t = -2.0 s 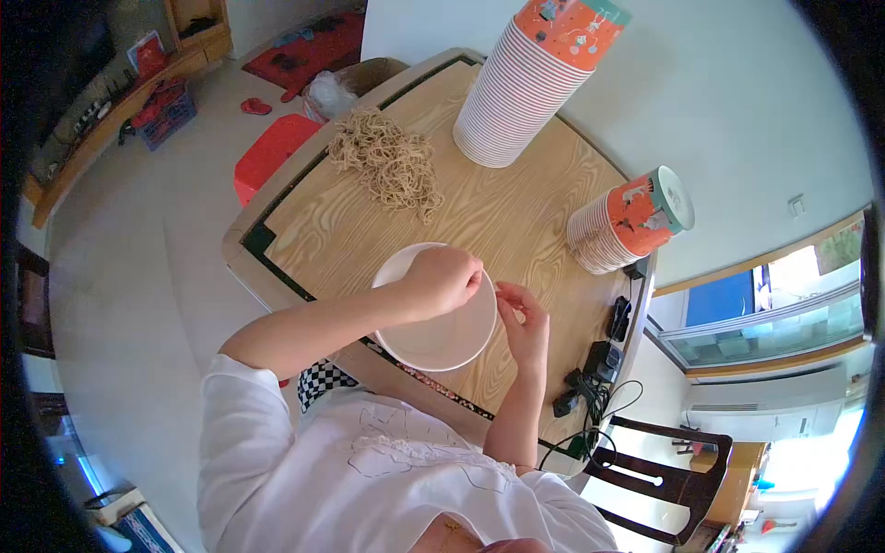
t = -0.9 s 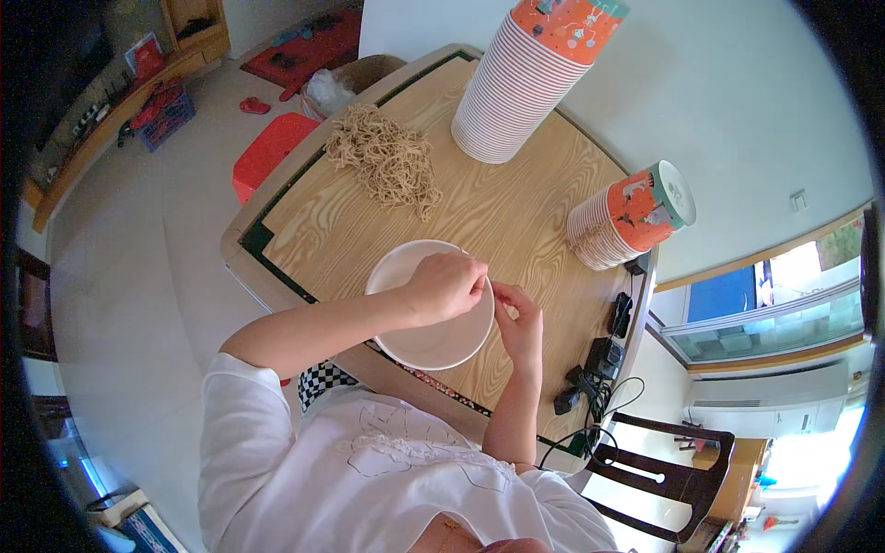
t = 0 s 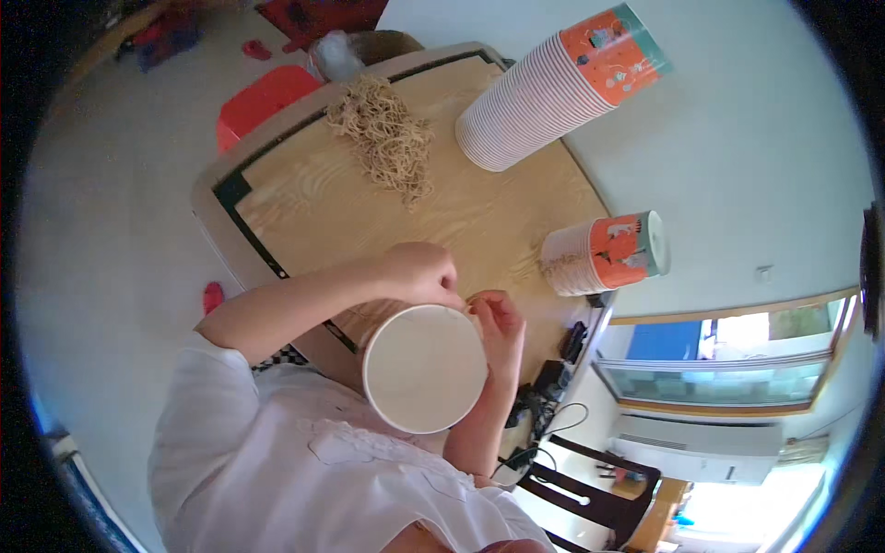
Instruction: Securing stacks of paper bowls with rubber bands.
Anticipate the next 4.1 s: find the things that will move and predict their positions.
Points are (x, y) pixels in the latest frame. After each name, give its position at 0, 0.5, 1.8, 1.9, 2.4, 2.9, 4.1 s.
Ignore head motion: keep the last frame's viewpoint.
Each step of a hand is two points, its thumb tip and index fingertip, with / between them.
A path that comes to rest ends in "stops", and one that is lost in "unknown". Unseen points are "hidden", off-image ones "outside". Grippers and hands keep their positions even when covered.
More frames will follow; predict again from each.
orange paper bowl with white interior: (423, 368) (426, 378) stops
piece of tan twine: (466, 307) (465, 312) (341, 306) (341, 306) (343, 306) (342, 306) (461, 321)
left hand: (454, 305)/(441, 294) (469, 315)/(466, 323) (459, 322)/(459, 319) (460, 324)/(458, 320) (460, 314)/(453, 321) (449, 328)/(453, 322) (457, 306)/(456, 315)
right hand: (477, 304)/(476, 299) (477, 295)/(472, 291) (478, 309)/(480, 312) (480, 309)/(481, 312) (486, 310)/(485, 309) (460, 308)/(458, 308) (475, 320)/(475, 317)

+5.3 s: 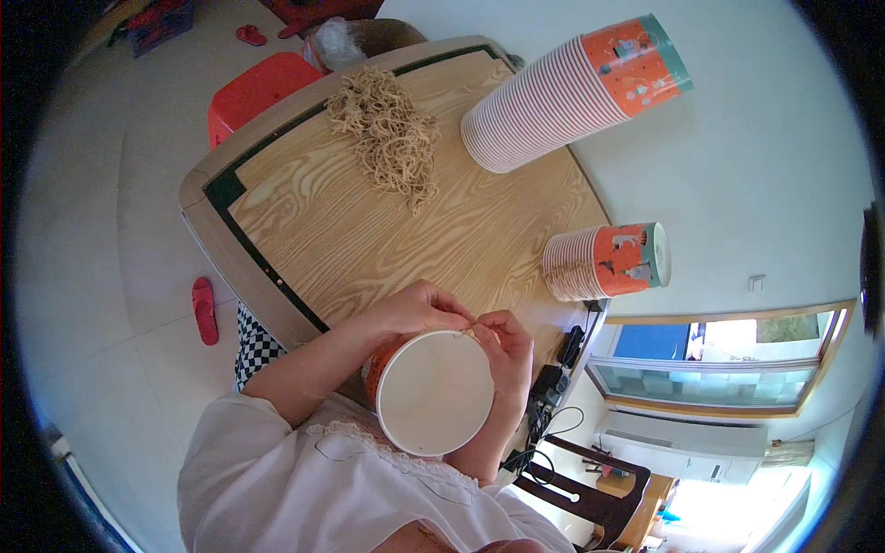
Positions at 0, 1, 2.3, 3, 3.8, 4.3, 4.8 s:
piece of tan twine: (469, 332) (461, 335) (453, 325) (454, 327) (452, 334) (454, 334) (457, 318)
left hand: (467, 326)/(469, 324) (465, 329)/(468, 323) (455, 311)/(457, 311) (448, 304)/(449, 302) (452, 330)/(463, 320) (447, 328)/(449, 321) (453, 317)/(457, 304)
right hand: (477, 327)/(478, 323) (474, 324)/(478, 318) (472, 336)/(462, 328) (481, 327)/(467, 317) (480, 325)/(457, 333) (479, 325)/(458, 333) (463, 323)/(461, 323)

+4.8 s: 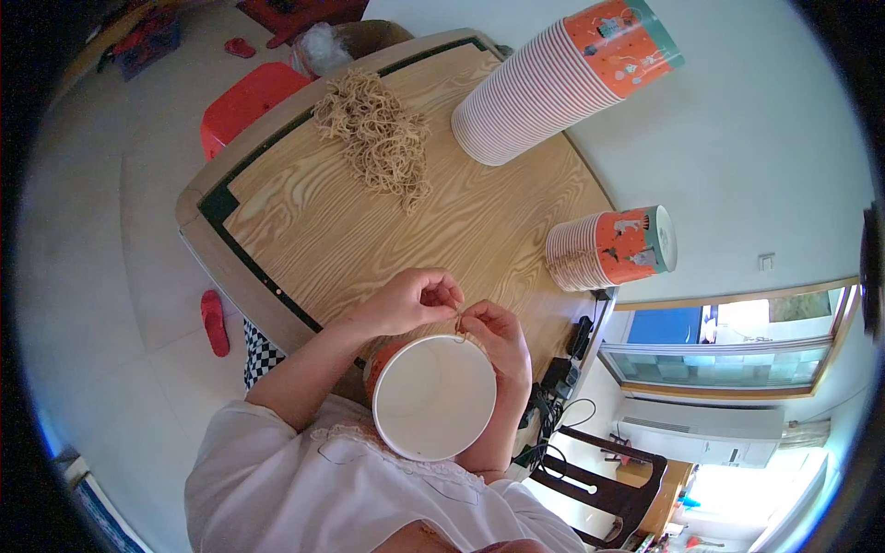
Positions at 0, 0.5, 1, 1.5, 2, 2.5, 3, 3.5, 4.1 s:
orange paper bowl with white interior: (431, 395) (432, 395) (431, 394) (435, 392) (435, 393) (435, 391) (433, 397) (469, 319) (416, 299)
piece of tan twine: (458, 317) (457, 328) (457, 318) (454, 315) (456, 310) (458, 315) (437, 316) (414, 237) (357, 298)
left hand: (453, 316)/(456, 302) (454, 319)/(452, 309) (447, 319)/(448, 309) (440, 320)/(442, 312) (447, 308)/(447, 303) (452, 305)/(451, 301) (447, 297)/(443, 295) (370, 235)/(390, 232) (343, 275)/(380, 245)
right hand: (464, 321)/(462, 321) (459, 321)/(459, 319) (465, 320)/(464, 320) (470, 319)/(469, 320) (463, 305)/(463, 299) (456, 315)/(456, 309) (464, 344)/(460, 337) (514, 318)/(513, 312) (469, 364)/(468, 354)

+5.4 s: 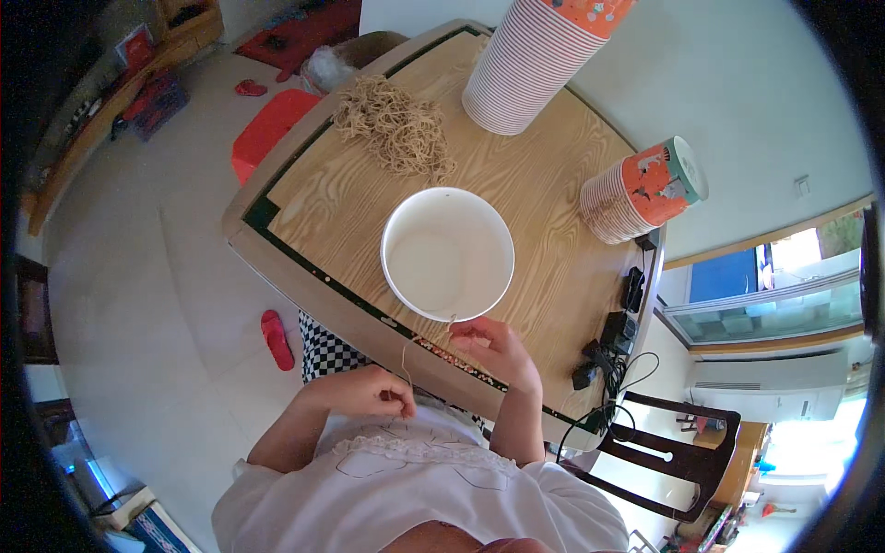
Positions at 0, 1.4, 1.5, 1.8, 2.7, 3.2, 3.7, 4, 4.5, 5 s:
orange paper bowl with white interior: (448, 254) (448, 254) (448, 254) (448, 254) (444, 286) (449, 326) (451, 324) (448, 330) stops
piece of tan twine: (405, 353) (428, 331) (428, 331) (423, 346) (386, 310) (374, 299) (406, 271) (407, 299) (492, 275) (497, 297)
left hand: (404, 414)/(412, 415) (439, 331)/(434, 328) (439, 331)/(433, 327) (433, 342)/(430, 338) (411, 251)/(422, 238) (354, 299)/(354, 279) (394, 252)/(389, 245) (508, 289)/(497, 287) (498, 292)/(500, 265) (494, 303)/(485, 295)
right hand: (456, 343)/(451, 331) (457, 319)/(458, 312) (458, 319)/(459, 311) (462, 314)/(461, 309) (504, 282)/(504, 276) (531, 319)/(529, 307) (538, 312)/(535, 304) (524, 317)/(534, 303) (500, 303)/(511, 298) (509, 309)/(516, 301)

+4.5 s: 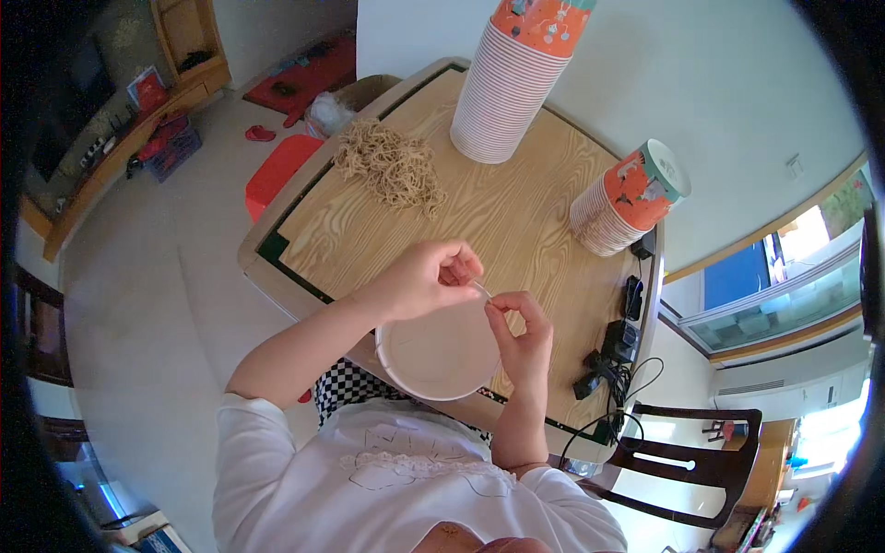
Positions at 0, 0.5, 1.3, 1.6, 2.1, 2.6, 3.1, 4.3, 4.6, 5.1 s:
orange paper bowl with white interior: (437, 340) (437, 340) (437, 340) (440, 338) (440, 338) (440, 337) (462, 368) (457, 352) (458, 349) (460, 344)
piece of tan twine: (474, 286) (482, 307) (488, 308) (493, 303) (492, 303) (493, 297) (411, 370) (438, 356) (439, 355) (440, 348)
left hand: (478, 300)/(480, 277) (479, 313)/(472, 307) (482, 311)/(478, 306) (473, 312)/(467, 307) (476, 311)/(470, 307) (480, 307)/(474, 305) (472, 303)/(462, 300) (466, 289)/(469, 286) (470, 277)/(472, 284) (469, 272)/(477, 278)
right hand: (486, 312)/(495, 307) (494, 318)/(499, 310) (515, 302)/(508, 306) (509, 304)/(505, 297) (504, 308)/(501, 300) (500, 307)/(498, 300) (500, 295)/(498, 292) (480, 282)/(480, 278) (484, 286)/(484, 281) (487, 286)/(491, 280)

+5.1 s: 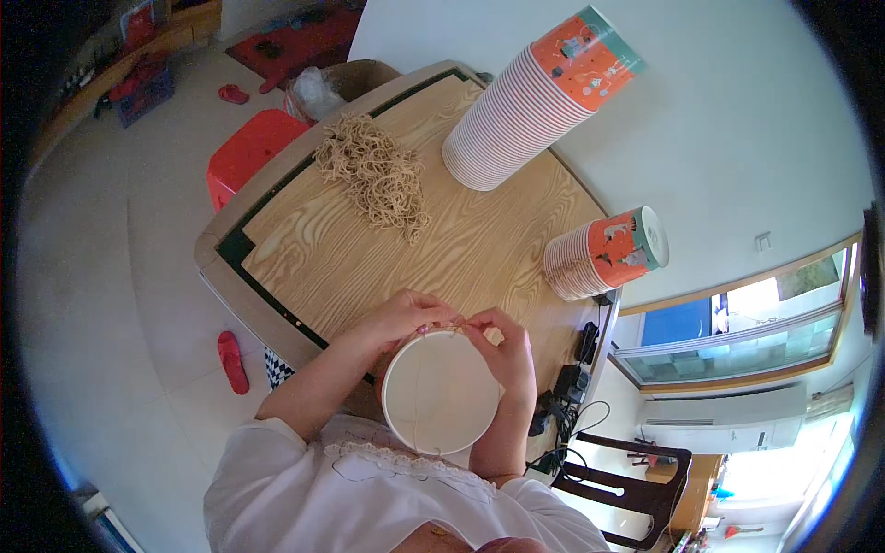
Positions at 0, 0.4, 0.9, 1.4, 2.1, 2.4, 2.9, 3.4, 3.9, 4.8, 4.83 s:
orange paper bowl with white interior: (440, 391) (439, 391) (440, 390) (440, 392) (436, 393) (435, 393) (434, 392) (431, 392) (456, 406) stops
piece of tan twine: (413, 387) (418, 384) (418, 382) (413, 382) (418, 387) (426, 384) (404, 387) (406, 391) (456, 413) (470, 396) (471, 396)
left hand: (452, 315)/(457, 319) (450, 319)/(455, 320) (454, 317)/(457, 315) (452, 319)/(453, 317) (451, 323)/(448, 319) (446, 317)/(445, 316) (439, 305)/(441, 305) (425, 336)/(420, 319) (428, 366)/(421, 357) (469, 340)/(468, 337) (469, 339)/(468, 337)
right hand: (468, 331)/(472, 325) (463, 321)/(468, 318) (461, 318)/(463, 309) (463, 327)/(466, 315) (462, 331)/(466, 327) (458, 332)/(462, 327) (454, 334)/(456, 331) (454, 365)/(458, 346) (438, 374)/(446, 359) (486, 338)/(487, 329) (487, 338)/(488, 329)

